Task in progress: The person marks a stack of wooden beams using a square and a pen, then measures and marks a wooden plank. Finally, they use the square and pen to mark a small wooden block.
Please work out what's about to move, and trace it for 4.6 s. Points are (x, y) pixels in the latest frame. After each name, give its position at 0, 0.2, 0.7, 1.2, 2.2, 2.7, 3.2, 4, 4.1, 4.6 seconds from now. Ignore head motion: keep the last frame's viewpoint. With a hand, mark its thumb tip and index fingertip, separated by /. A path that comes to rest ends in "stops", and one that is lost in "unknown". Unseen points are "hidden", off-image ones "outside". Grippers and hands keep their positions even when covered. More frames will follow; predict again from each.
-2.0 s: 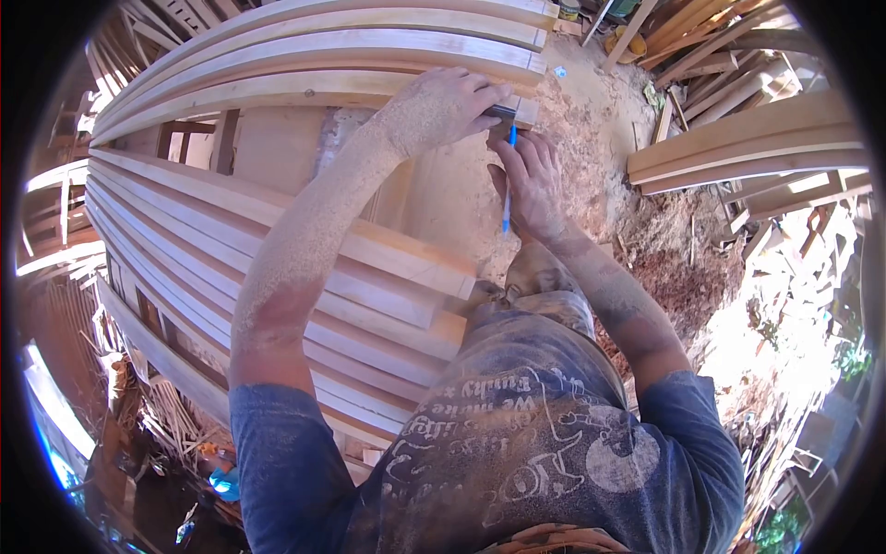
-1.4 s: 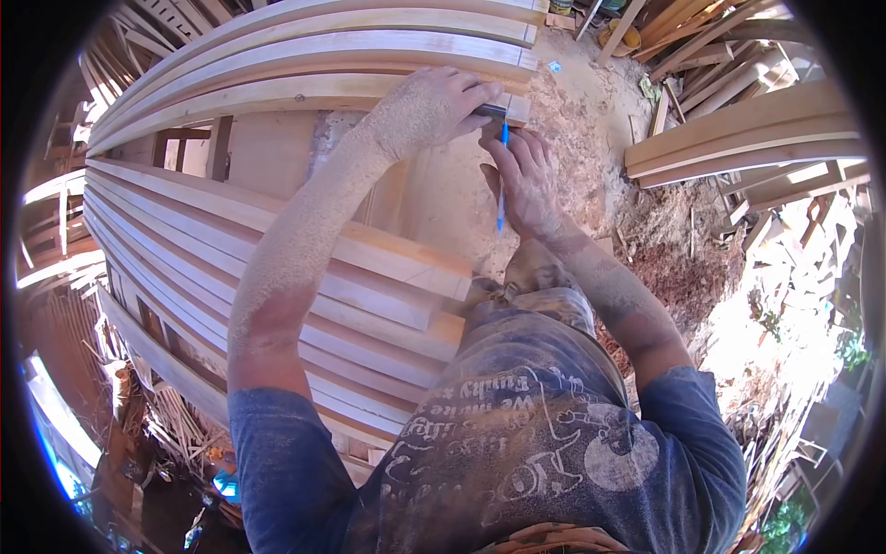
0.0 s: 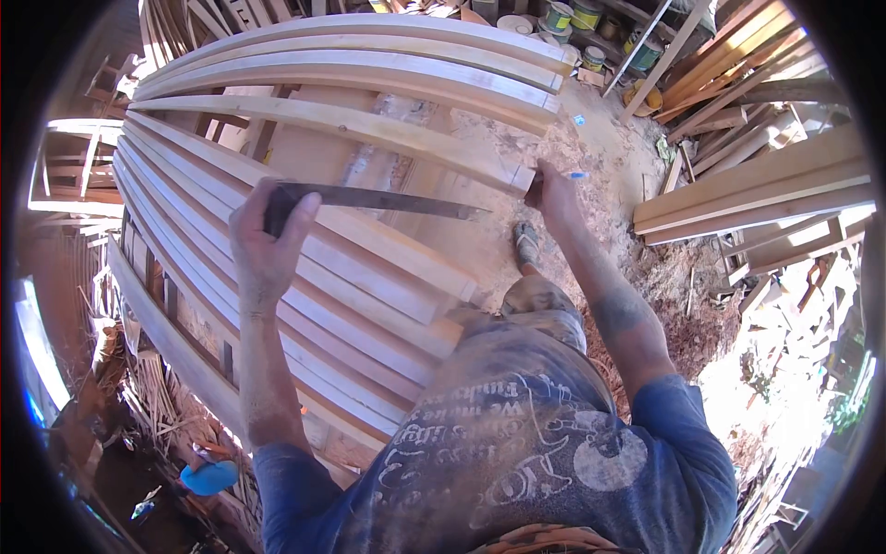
metal try square with black handle: (353, 198) (360, 161) (519, 104) (530, 125) stops
blue ballpoint pen: (572, 175) (535, 233) (589, 145) (557, 193) (542, 187) (542, 190) (550, 192) (550, 193) (550, 192) (614, 166)
long pale wooden beam: (332, 119) (327, 194) (302, 164) stops
long pale wooden beam: (343, 75) (343, 75) (355, 62) (355, 77) stops
left hand: (306, 198)/(300, 195) (265, 166)/(281, 170) (460, 109)/(467, 122) (493, 138)/(501, 150) (451, 135)/(498, 126) (457, 137)/(504, 129) (466, 139)/(509, 130) (455, 141)/(505, 132) (456, 141)/(506, 132) (451, 134)/(506, 125)
right hand: (542, 161)/(522, 175) (504, 225)/(489, 241) (557, 127)/(546, 133) (511, 165)/(497, 190) (492, 167)/(499, 191) (498, 167)/(499, 184) (501, 169)/(501, 184) (501, 167)/(500, 182) (501, 166)/(499, 181) (569, 150)/(570, 141)

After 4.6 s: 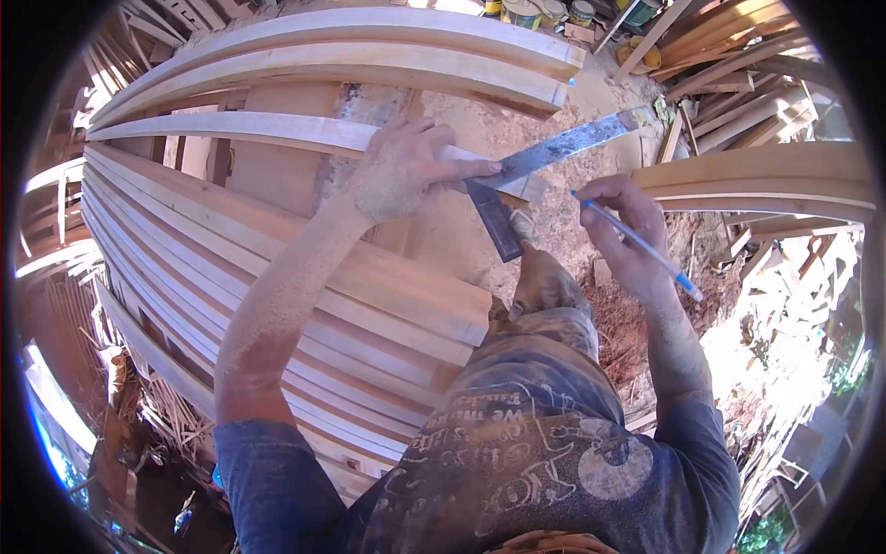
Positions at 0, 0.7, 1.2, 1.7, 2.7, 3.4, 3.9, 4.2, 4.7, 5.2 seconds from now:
metal try square with black handle: (532, 158) (523, 163) (523, 162) (522, 163) (529, 160) (471, 244) (476, 273) stops
blue ballpoint pen: (637, 242) (589, 186) (589, 184) (584, 202) (591, 172) (552, 244) (554, 220) (527, 221) (516, 220) (516, 222)
long pale wooden beam: (293, 130) (298, 129) (302, 128) (297, 128) (299, 115) (299, 166) (287, 193) (298, 194) stops
left hand: (427, 178)/(497, 167) (441, 179)/(498, 172) (435, 178)/(499, 169) (429, 179)/(493, 167) (444, 182)/(491, 162) (428, 249)/(470, 229) (419, 278)/(470, 267) (411, 274)/(467, 263) stops
right hand: (582, 216)/(583, 199) (553, 168)/(548, 151) (553, 168)/(553, 148) (546, 195)/(554, 188) (567, 153)/(564, 137) (520, 233)/(501, 229) (519, 232)/(501, 236) (501, 246)/(497, 252) stops

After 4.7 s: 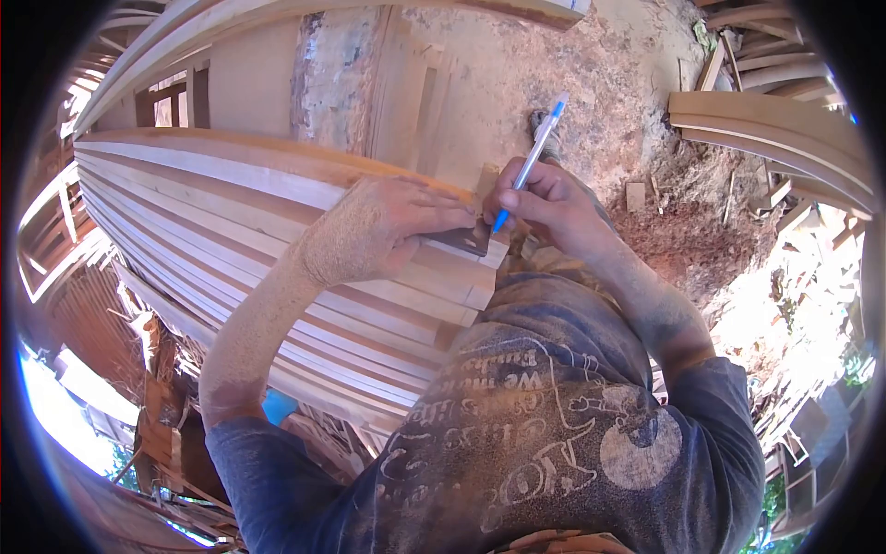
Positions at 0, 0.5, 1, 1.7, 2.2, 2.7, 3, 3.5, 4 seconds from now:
metal try square with black handle: (478, 229) (476, 233) (476, 233) (483, 219) (487, 231) (664, 147) (656, 74) (582, 103) (526, 99)
blue ballpoint pen: (530, 162) (530, 164) (530, 165) (539, 152) (648, 205) (719, 238) (718, 171) (664, 186) (601, 171)
long pale wooden beam: (252, 165) (256, 164) (254, 166) (253, 167) (153, 379) stops
long pale wooden beam: (263, 11) (263, 11) (263, 11) (263, 11) (263, 11) (263, 11) (217, 20) (205, 71) (224, 62)
left hand: (400, 236)/(466, 219) (398, 235)/(466, 216) (422, 241)/(467, 217) (445, 256)/(468, 216) (458, 247)/(483, 219) (466, 195)/(455, 155) outside (447, 81)/(463, 31) (484, 45)/(482, 18)
right hand: (501, 195)/(501, 203) (502, 195)/(500, 203) (502, 198)/(499, 205) (504, 184)/(505, 184) (590, 180)/(563, 174) (686, 208)/(651, 194) (672, 147)/(653, 135) (605, 178)/(592, 162) (549, 161)/(544, 149)

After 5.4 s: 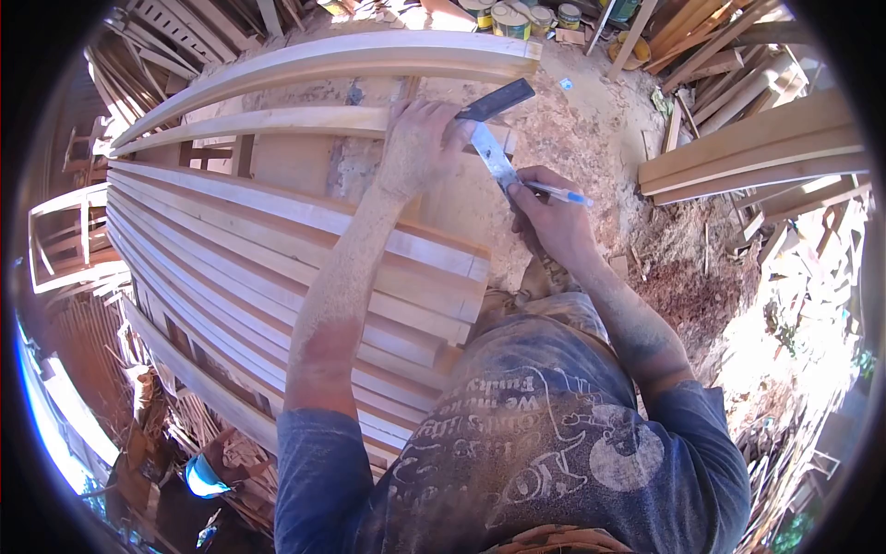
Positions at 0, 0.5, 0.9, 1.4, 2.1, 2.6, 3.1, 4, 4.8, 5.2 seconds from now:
metal try square with black handle: (494, 158) (500, 167) (499, 166) (500, 168) (501, 168) (471, 203) (498, 140) (504, 105) stops
blue ballpoint pen: (554, 191) (590, 178) (588, 168) (566, 140) (571, 177) (591, 261) (570, 142) (513, 168) (506, 163) (502, 164)
long pale wooden beam: (295, 120) (293, 121) (292, 120) (292, 121) (291, 121) (322, 122) (310, 103) (337, 92) (329, 89) (322, 91)
left hand: (467, 126)/(458, 110) (470, 126)/(457, 109) (470, 127)/(458, 110) (466, 126)/(457, 112) (465, 128)/(454, 110) (446, 194)/(438, 174) (481, 146)/(472, 125) (495, 113)/(502, 83) stops
right hand: (510, 184)/(508, 187) (559, 148)/(550, 139) (552, 130)/(539, 123) (518, 129)/(521, 129) (527, 172)/(538, 170) (533, 276)/(543, 250) (542, 115)/(523, 124) (500, 159)/(496, 130) (491, 156)/(491, 129) (490, 162)/(491, 144)

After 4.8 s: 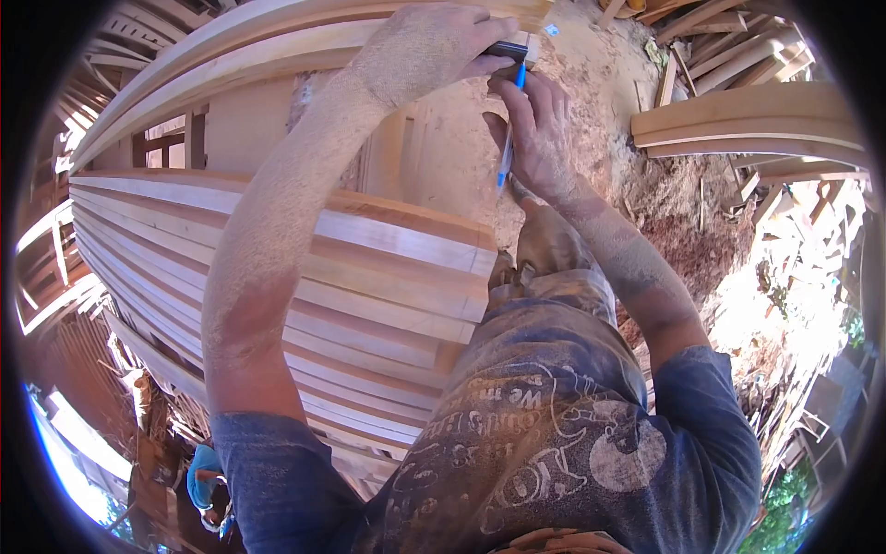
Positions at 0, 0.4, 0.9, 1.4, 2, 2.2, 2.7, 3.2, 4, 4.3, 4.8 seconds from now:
metal try square with black handle: (508, 58) (505, 59) (506, 60) (286, 220) outside outside outside outside outside stops
blue ballpoint pen: (511, 127) (499, 124) (579, 125) (579, 87) (580, 117) (579, 37) (554, 17) (527, 17) (548, 28) (575, 34) (544, 27)
long pale wooden beam: (274, 53) (267, 56) (257, 62) (255, 77) (217, 151) stops
long pale wooden beam: (266, 17) (266, 17) (266, 17) (266, 17) (266, 17) (266, 17) (245, 21) (247, 27) (259, 24) stops
left hand: (502, 65)/(506, 30) (498, 60)/(503, 29) (497, 61)/(503, 29) (221, 253)/(222, 262) (404, 9)/(427, 22) outside/(484, 12) outside (419, 2)/outside (451, 6)/outside (433, 11)/outside (424, 12)/outside
right hand: (490, 118)/(492, 85) (484, 122)/(485, 101) (545, 82)/(541, 65) (525, 79)/(508, 81) (542, 101)/(525, 112) (547, 35)/(530, 65) (525, 23)/(529, 55) (507, 19)/(500, 43) (511, 24)/(502, 43) (530, 24)/(524, 44) (513, 21)/(521, 47)

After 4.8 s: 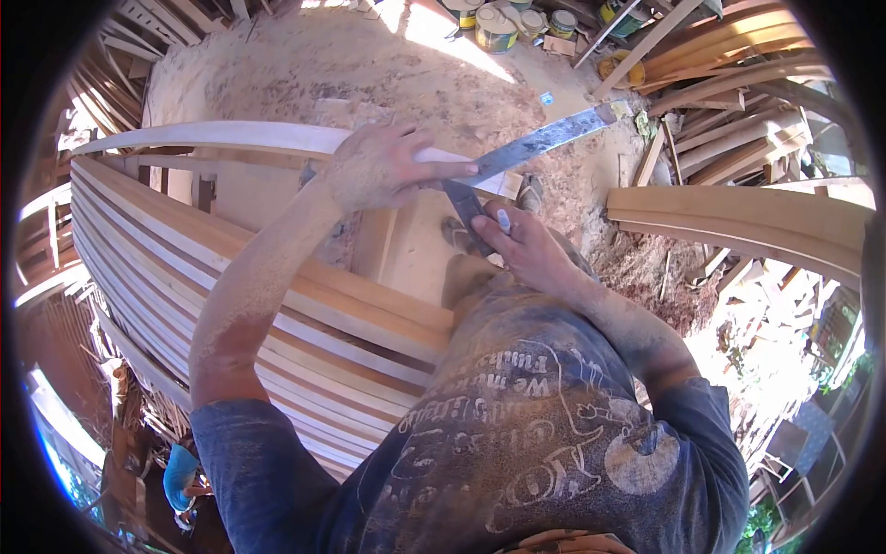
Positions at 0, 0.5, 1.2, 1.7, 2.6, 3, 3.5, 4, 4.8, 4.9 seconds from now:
metal try square with black handle: (509, 155) (509, 154) (508, 155) (510, 154) (499, 163) (497, 172) (494, 168) (493, 167) (495, 165) (497, 161)
blue ballpoint pen: (504, 220) (581, 235) (554, 196) (599, 189) (549, 161) (542, 161) (555, 119) (534, 120) (519, 134) (524, 131)
long pale wooden beam: (266, 140) (264, 139) (267, 138) (266, 138) (292, 133) stops
left hand: (408, 183)/(473, 171) (411, 177)/(477, 169) (417, 179)/(480, 168) (418, 181)/(480, 171) (462, 179)/(494, 150) (444, 169)/(493, 158) (430, 166)/(490, 159) (434, 170)/(486, 158) (453, 180)/(489, 156) (455, 178)/(489, 154)
right hand: (477, 222)/(482, 233) (545, 220)/(535, 230) (520, 191)/(528, 181) (559, 171)/(562, 161) (520, 158)/(504, 162) (508, 161)/(491, 159) (524, 119)/(507, 128) (515, 131)/(516, 147) (499, 150)/(505, 157) (500, 150)/(505, 154)

